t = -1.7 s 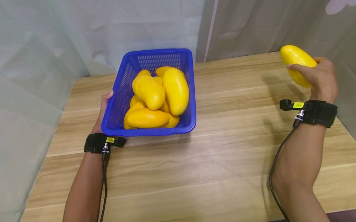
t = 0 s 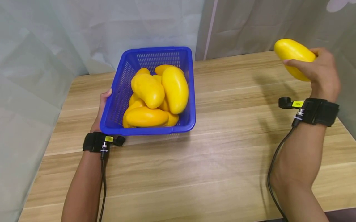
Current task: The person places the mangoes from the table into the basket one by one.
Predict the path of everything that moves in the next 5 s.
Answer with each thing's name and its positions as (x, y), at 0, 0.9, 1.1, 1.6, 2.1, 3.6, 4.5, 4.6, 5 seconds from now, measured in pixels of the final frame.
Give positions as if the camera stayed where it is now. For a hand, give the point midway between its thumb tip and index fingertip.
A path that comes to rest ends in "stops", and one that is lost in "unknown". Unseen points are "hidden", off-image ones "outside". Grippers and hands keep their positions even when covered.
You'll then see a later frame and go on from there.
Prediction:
yellow mango: (295, 58) (291, 56) (289, 55) (285, 55) (283, 53) (278, 53) (277, 52) stops
right hand: (294, 56) (287, 55) (285, 55) (282, 54) (279, 53) (274, 53) (273, 52) stops

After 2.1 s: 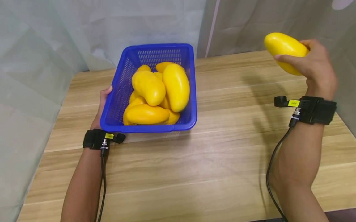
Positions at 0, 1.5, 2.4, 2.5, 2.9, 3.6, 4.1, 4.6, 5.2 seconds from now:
yellow mango: (287, 51) (281, 51) (280, 50) (279, 50) (278, 50) (273, 50) (272, 49) (270, 50) (268, 50)
right hand: (283, 51) (278, 51) (276, 50) (276, 50) (274, 50) (271, 50) (270, 50) (268, 49) (266, 49)

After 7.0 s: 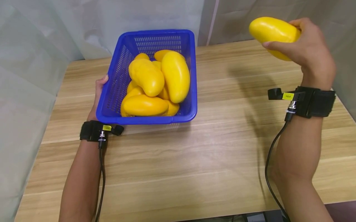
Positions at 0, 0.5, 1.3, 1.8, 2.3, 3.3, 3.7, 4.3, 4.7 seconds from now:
yellow mango: (275, 35) (274, 35) (270, 35) (267, 35) (266, 35) (261, 33) (254, 32) (238, 31) (218, 38)
right hand: (273, 35) (272, 35) (269, 35) (267, 35) (266, 35) (261, 34) (254, 33) (234, 33) (217, 40)

